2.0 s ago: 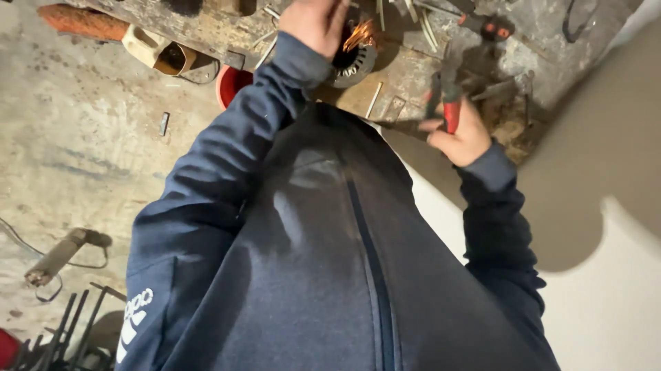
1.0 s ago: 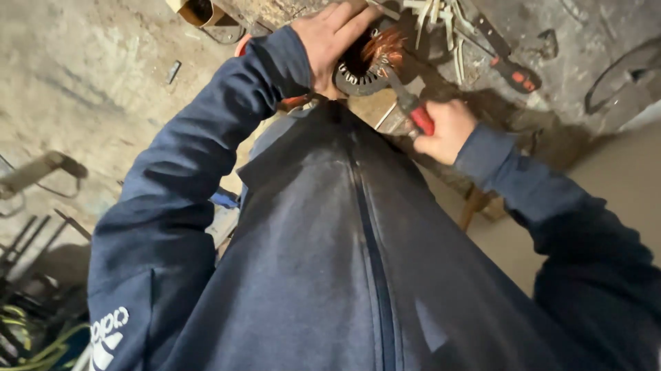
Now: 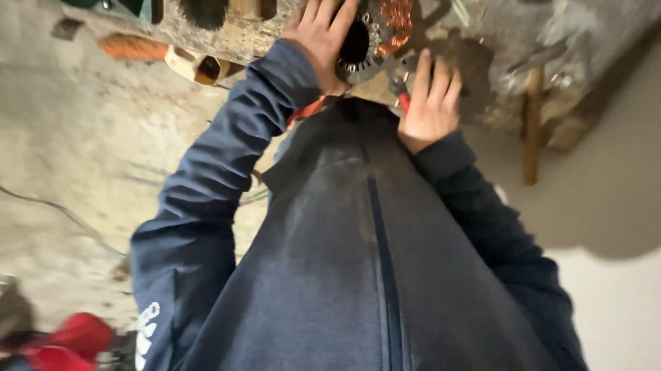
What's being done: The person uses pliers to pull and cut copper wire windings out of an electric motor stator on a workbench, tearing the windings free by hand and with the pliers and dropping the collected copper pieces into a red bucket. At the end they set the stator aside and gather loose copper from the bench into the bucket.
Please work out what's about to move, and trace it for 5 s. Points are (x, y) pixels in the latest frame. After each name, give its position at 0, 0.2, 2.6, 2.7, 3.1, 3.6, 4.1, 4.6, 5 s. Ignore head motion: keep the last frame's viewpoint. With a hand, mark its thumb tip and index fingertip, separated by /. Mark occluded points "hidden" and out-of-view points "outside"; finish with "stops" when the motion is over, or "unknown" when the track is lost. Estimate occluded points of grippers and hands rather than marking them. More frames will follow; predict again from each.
red and black handled pliers: (403, 91) (393, 72) (335, 66) (339, 66) (354, 65) (381, 57) (390, 68) (386, 47) (346, 35)
grey slotted motor stator: (357, 45) (361, 44) hidden hidden hidden (326, 40) (297, 14) (285, 51) (285, 51)
bundle of copper wire: (396, 25) (380, 35) hidden hidden (325, 41) (350, 30) (364, 20) (250, 89) (258, 107)
left hand: (348, 89)/outside (365, 83)/(352, 3) unknown
right hand: (407, 95)/(429, 56) (411, 97)/(424, 52) (356, 84)/(354, 58) unknown

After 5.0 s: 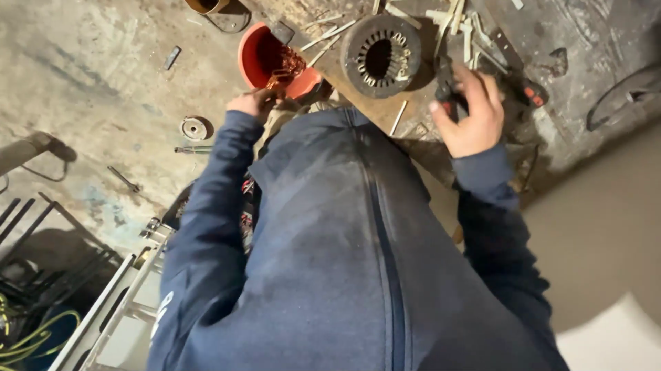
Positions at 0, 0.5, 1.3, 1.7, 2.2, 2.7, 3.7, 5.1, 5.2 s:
red and black handled pliers: (446, 88) (442, 121) (447, 82) (476, 84) (453, 108) (440, 95) (438, 94) (431, 78) (430, 78)
grey slotted motor stator: (380, 57) (380, 57) (390, 32) (399, 33) (408, 47) (401, 44) (386, 57) (368, 60) (370, 61)
bundle of copper wire: (279, 82) (295, 77) hidden hidden hidden hidden hidden hidden hidden
left hand: (277, 103)/(278, 94) (294, 104)/(296, 91) (380, 80)/(396, 6) (389, 80)/(404, 1) (394, 87)/(411, 14) (387, 82)/(402, 13) (389, 36)/(391, 18) (357, 38)/(377, 23) (361, 52)/(379, 31)
right hand: (434, 106)/(456, 65) (459, 99)/(463, 100) (440, 107)/(466, 78) (469, 114)/(490, 90) (443, 148)/(461, 104) (453, 137)/(484, 90) (454, 126)/(476, 80) (460, 113)/(469, 66) (462, 112)/(470, 66)

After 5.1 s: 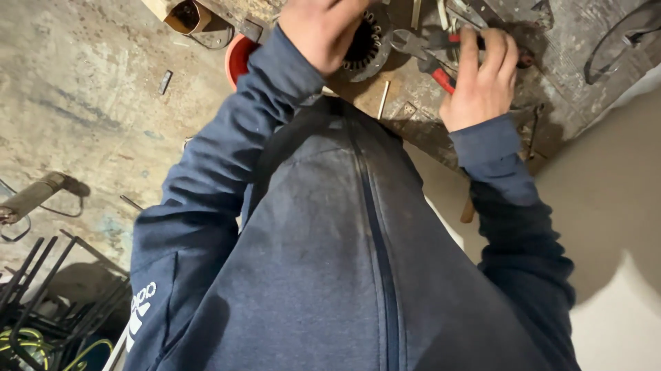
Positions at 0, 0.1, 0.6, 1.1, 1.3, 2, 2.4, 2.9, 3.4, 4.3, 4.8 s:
red and black handled pliers: (429, 54) (428, 53) (422, 52) (417, 61) (422, 67) (419, 40) (419, 42) (415, 84) (407, 71) (418, 54) (398, 45)
grey slotted motor stator: (362, 43) (363, 44) (372, 37) (369, 34) (365, 35) (347, 43) (348, 45) (353, 60) (332, 52) (296, 39) (321, 58)
left hand: (347, 21)/(367, 1) (352, 35)/(369, 10) (359, 48)/(375, 21) (372, 53)/(387, 21) (380, 49)/(387, 28) (337, 47)/(328, 5) (361, 85)/(339, 2) (337, 103)/(374, 16) unknown
right hand: (463, 86)/(469, 35) (465, 85)/(470, 34) (473, 72)/(464, 36) (444, 83)/(449, 48) (438, 96)/(438, 57) (455, 65)/(449, 8) (470, 50)/(450, 10) (435, 107)/(430, 71) (437, 94)/(431, 38) (429, 81)/(421, 31) (437, 63)/(420, 12)

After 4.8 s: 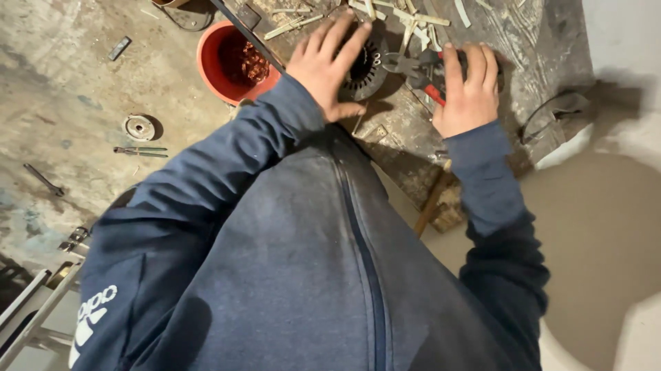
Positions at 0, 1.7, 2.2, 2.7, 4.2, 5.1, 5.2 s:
red and black handled pliers: (421, 72) (389, 77) (386, 105) (388, 84) (404, 73) (379, 116) (375, 113)
grey slotted motor stator: (357, 64) (354, 54) (345, 63) hidden (303, 52) (335, 37) (334, 40)
left hand: (363, 107)/(365, 22) (354, 83)/(378, 14) (343, 91)/(376, 42) unknown
right hand: (448, 97)/(452, 51) (420, 105)/(425, 71) (391, 132)/(391, 110) (404, 111)/(409, 63) (407, 110)/(420, 66) (357, 144)/(382, 108) (362, 139)/(395, 105)

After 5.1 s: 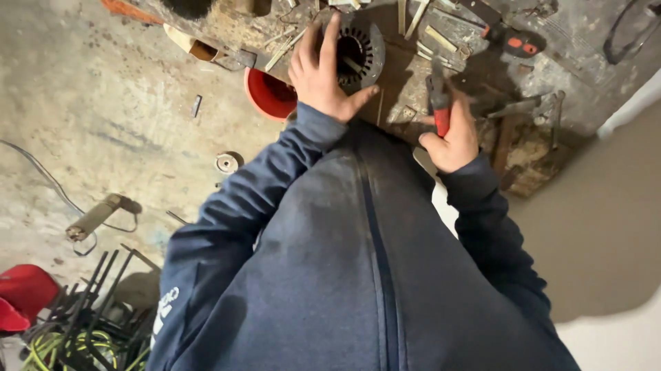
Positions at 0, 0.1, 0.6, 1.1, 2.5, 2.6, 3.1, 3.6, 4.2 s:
red and black handled pliers: (439, 98) (431, 98) (406, 106) (408, 104) (405, 110) (405, 114) (406, 119) (405, 111) (408, 119)
grey slotted motor stator: (349, 54) (349, 57) (360, 61) (370, 65) (373, 74) (374, 76) (382, 80) (374, 71) (382, 72)
left hand: (376, 92)/(338, 24) (363, 93)/(327, 20) (340, 97)/(389, 32) (370, 105)/(381, 23) (349, 116)/(404, 51) (349, 112)/(407, 54) (383, 121)/(412, 53) (365, 47)/(366, 1) (384, 108)/(397, 37)
right hand: (428, 137)/(438, 88) (431, 130)/(449, 77) (424, 133)/(429, 85) (433, 126)/(437, 90) (425, 130)/(435, 93) (426, 130)/(432, 92) (419, 142)/(422, 118) (423, 142)/(433, 95) (421, 141)/(425, 108)

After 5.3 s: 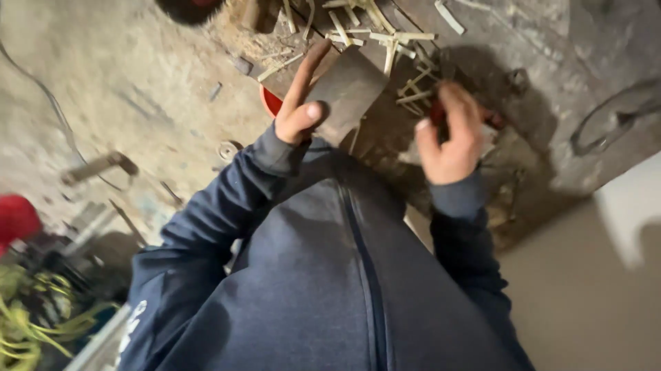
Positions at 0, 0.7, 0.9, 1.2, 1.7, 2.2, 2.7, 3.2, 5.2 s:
red and black handled pliers: (439, 111) (529, 50) (529, 50) (529, 50) (529, 50) (529, 50) (529, 50) hidden hidden
grey slotted motor stator: (346, 91) (361, 114) (329, 116) (260, 130) (222, 164) (190, 108) outside (187, 1) outside
left hand: (317, 111)/(321, 43) (344, 154)/(268, 81) (305, 158)/(251, 92) (240, 147)/(214, 124) (209, 155)/(196, 163) (176, 100)/(158, 100) outside outside outside
right hand: (427, 119)/(447, 85) (348, 167)/(353, 80) (318, 155)/(311, 93) (314, 143)/(310, 115) (306, 106)/(308, 86) (325, 116)/(335, 105) (285, 141)/(292, 130) outside (202, 60)/(204, 50)

